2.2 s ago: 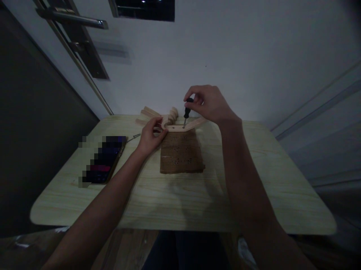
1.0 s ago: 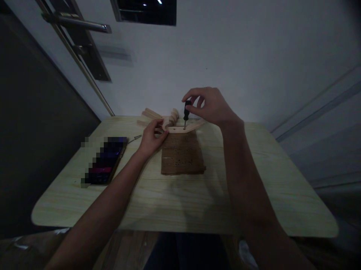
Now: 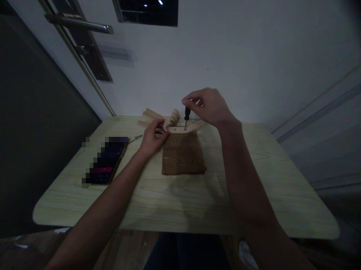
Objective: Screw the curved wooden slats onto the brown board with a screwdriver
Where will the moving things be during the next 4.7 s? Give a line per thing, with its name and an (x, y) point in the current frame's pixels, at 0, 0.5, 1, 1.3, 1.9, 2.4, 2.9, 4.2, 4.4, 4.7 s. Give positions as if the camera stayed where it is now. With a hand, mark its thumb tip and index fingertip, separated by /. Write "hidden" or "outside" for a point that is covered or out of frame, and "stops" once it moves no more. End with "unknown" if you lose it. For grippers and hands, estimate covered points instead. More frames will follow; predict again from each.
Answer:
right hand: (185, 103)/(183, 103) (186, 107)/(181, 100) (187, 104)/(183, 103) (186, 103)/(185, 103) (186, 106)/(184, 105) (190, 107)/(183, 102) (188, 106)/(182, 105) (188, 111)/(181, 107) (186, 110)/(182, 110) (187, 115)/(181, 112)

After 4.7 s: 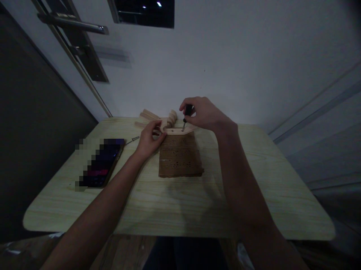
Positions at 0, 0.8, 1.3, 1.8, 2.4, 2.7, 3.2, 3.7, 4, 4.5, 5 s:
right hand: (185, 117)/(179, 113) (187, 117)/(179, 111) (188, 117)/(176, 112) (187, 110)/(174, 105) (187, 111)/(177, 106) (183, 109)/(177, 106) (183, 106)/(178, 105) (179, 110)/(182, 110) (181, 108)/(177, 109) (179, 111)/(178, 111) (186, 110)/(175, 106)

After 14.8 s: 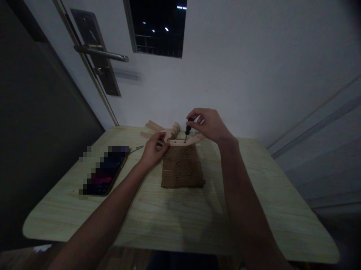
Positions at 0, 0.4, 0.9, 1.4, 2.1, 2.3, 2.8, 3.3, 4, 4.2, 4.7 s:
left hand: (169, 143)/(167, 135) (171, 145)/(167, 135) (175, 150)/(168, 134) (175, 150)/(168, 134) (180, 156)/(186, 152) (182, 157)/(187, 154) (183, 157)/(187, 151) (183, 157)/(186, 155) stops
right hand: (187, 124)/(185, 118) (192, 123)/(183, 117) (191, 125)/(184, 121) (185, 125)/(183, 123) (192, 125)/(182, 118) (189, 125)/(183, 120) (187, 124)/(183, 120) (191, 122)/(182, 117) (189, 121)/(183, 118) (185, 123)/(178, 121) (183, 123)/(187, 124)

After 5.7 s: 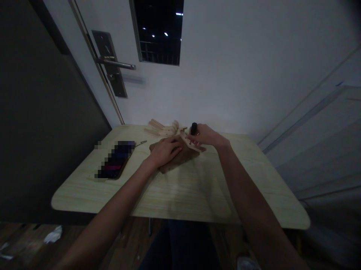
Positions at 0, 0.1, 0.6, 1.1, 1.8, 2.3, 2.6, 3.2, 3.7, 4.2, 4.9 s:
black-handled screwdriver: (193, 130) (194, 131) (193, 133) (196, 133) (194, 133) (199, 134) (200, 133) (198, 136) (197, 136) (197, 137) hidden
curved wooden slat: (157, 133) (157, 133) (157, 133) (157, 133) (157, 133) (157, 133) (157, 133) (157, 133) (159, 133) (161, 131) (178, 142)
left hand: (182, 148)/(182, 148) (181, 150)/(181, 148) (189, 147)/(180, 149) (188, 149)/(180, 150) (188, 149)/(180, 150) (185, 151)/(181, 149) (184, 157)/(179, 142) (185, 156)/(184, 146) (149, 136)/(154, 134) (148, 131)/(154, 129) (178, 148)/(178, 143)
right hand: (186, 136)/(191, 142) (186, 138)/(192, 144) (191, 133)/(188, 128) (191, 131)/(192, 131) (193, 138)/(190, 127) (198, 137)/(193, 131) (191, 138)/(197, 132) (191, 140)/(196, 136) stops

